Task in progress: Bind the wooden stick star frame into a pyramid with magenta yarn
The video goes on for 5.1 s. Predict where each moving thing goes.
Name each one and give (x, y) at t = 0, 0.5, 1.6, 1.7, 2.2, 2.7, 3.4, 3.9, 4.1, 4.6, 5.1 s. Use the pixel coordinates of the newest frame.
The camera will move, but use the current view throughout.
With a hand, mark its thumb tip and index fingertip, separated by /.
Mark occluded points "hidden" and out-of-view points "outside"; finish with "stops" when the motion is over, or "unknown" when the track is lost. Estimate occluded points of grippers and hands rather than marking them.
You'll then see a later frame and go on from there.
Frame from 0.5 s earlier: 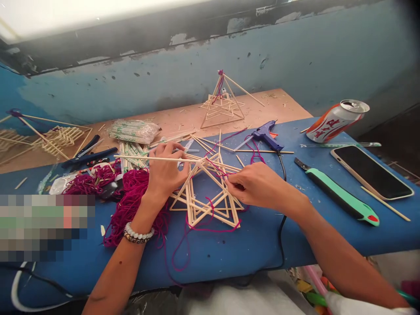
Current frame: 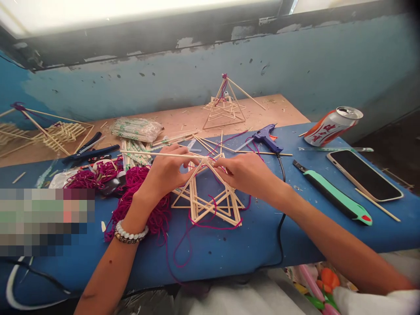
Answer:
magenta yarn strand: (211, 164) (209, 164) (211, 159) (213, 158) (214, 159) (214, 159) (212, 159) (206, 162) (206, 162) (203, 161) (203, 166)
right hand: (215, 168)/(217, 169) (210, 169)/(211, 171) (215, 170)/(217, 175) (215, 170)/(218, 175) (217, 170)/(218, 174) (217, 170)/(217, 173) (217, 168)/(217, 171) (207, 169)/(213, 170) (204, 167)/(212, 168) (213, 166)/(209, 169) (211, 171)/(212, 172)

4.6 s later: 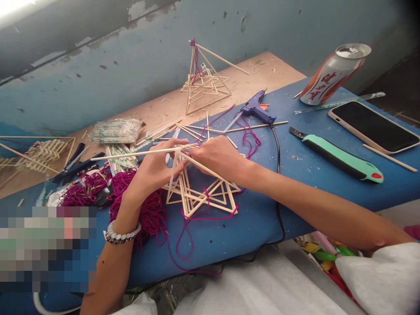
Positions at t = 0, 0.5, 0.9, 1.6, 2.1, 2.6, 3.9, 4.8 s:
left hand: (188, 163)/(190, 145) (188, 160)/(191, 151) (187, 158)/(192, 148) (186, 160)/(190, 151) (186, 157)/(193, 155) (186, 153)/(190, 152) (188, 163)/(188, 162) (189, 157)/(189, 156)
right hand: (199, 155)/(196, 159) (197, 162)/(200, 162) (190, 161)/(196, 155) (192, 159)/(199, 160) (192, 156)/(201, 156) (193, 156)/(202, 155) (199, 155)/(198, 156) (201, 157)/(196, 154)

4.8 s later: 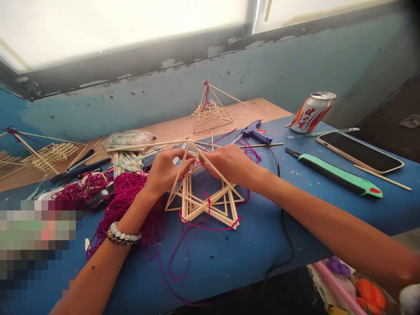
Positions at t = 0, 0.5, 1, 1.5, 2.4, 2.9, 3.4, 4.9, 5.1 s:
left hand: (195, 160)/(195, 160) (194, 160)/(194, 160) (193, 162)/(195, 163) (195, 159)/(197, 159) (197, 162)/(199, 164) (198, 170)/(199, 162) (198, 172)/(198, 166) (195, 171)/(197, 169) (195, 166)/(195, 170)

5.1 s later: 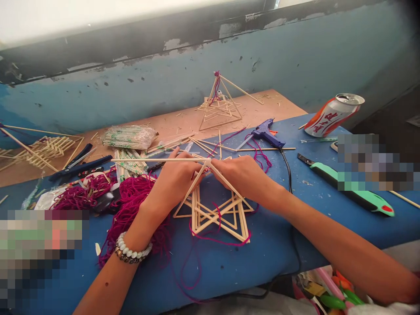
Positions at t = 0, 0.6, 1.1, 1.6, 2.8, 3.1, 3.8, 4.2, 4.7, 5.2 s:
left hand: (206, 174)/(205, 177) (210, 168)/(211, 169) (208, 167)/(210, 167) (207, 166)/(209, 170) (209, 168)/(207, 167) (210, 171)/(210, 174) (211, 172)/(209, 171) (209, 168)/(205, 162) (210, 169)/(206, 160) (207, 166)/(203, 159)
right hand: (217, 170)/(216, 170) (215, 169)/(219, 169) (211, 171)/(217, 170) (213, 175)/(214, 174) (216, 177)/(206, 178) (213, 175)/(209, 174) (217, 172)/(215, 172) (219, 171)/(217, 175) (226, 173)/(219, 173) (215, 171)/(211, 174)

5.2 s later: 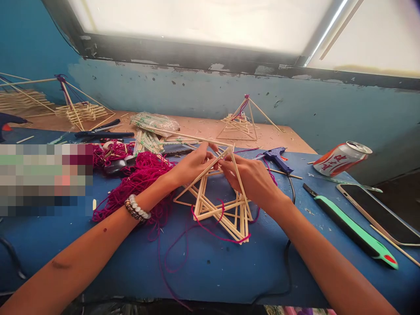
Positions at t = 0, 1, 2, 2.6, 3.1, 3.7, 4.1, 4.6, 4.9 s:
left hand: (221, 159)/(219, 154) (224, 166)/(221, 170) (218, 172)/(223, 166) (220, 168)/(221, 164) (215, 165)/(219, 157) (217, 166)/(218, 157) (217, 168)/(219, 168) (221, 170)/(216, 169) (220, 170)/(214, 168)

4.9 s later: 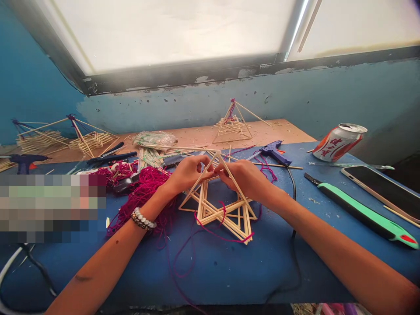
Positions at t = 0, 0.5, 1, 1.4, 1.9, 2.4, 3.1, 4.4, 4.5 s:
magenta yarn strand: (217, 170) (217, 170) (217, 168) (215, 169) (221, 169) (220, 168) (216, 171) (221, 159) (222, 157)
left hand: (216, 174)/(211, 173) (218, 170)/(212, 172) (217, 173)/(213, 173) (212, 169)/(209, 171) (212, 169)/(207, 171) (210, 163)/(210, 166) (216, 171)/(212, 176) (208, 161)/(203, 166) (203, 155)/(199, 162)
right hand: (220, 173)/(217, 177) (221, 174)/(223, 182) (223, 171)/(226, 177) (229, 178)/(228, 185) (234, 181)/(229, 188) (230, 179)/(231, 183) (213, 175)/(223, 177) (236, 157)/(241, 165) (238, 156)/(243, 165)

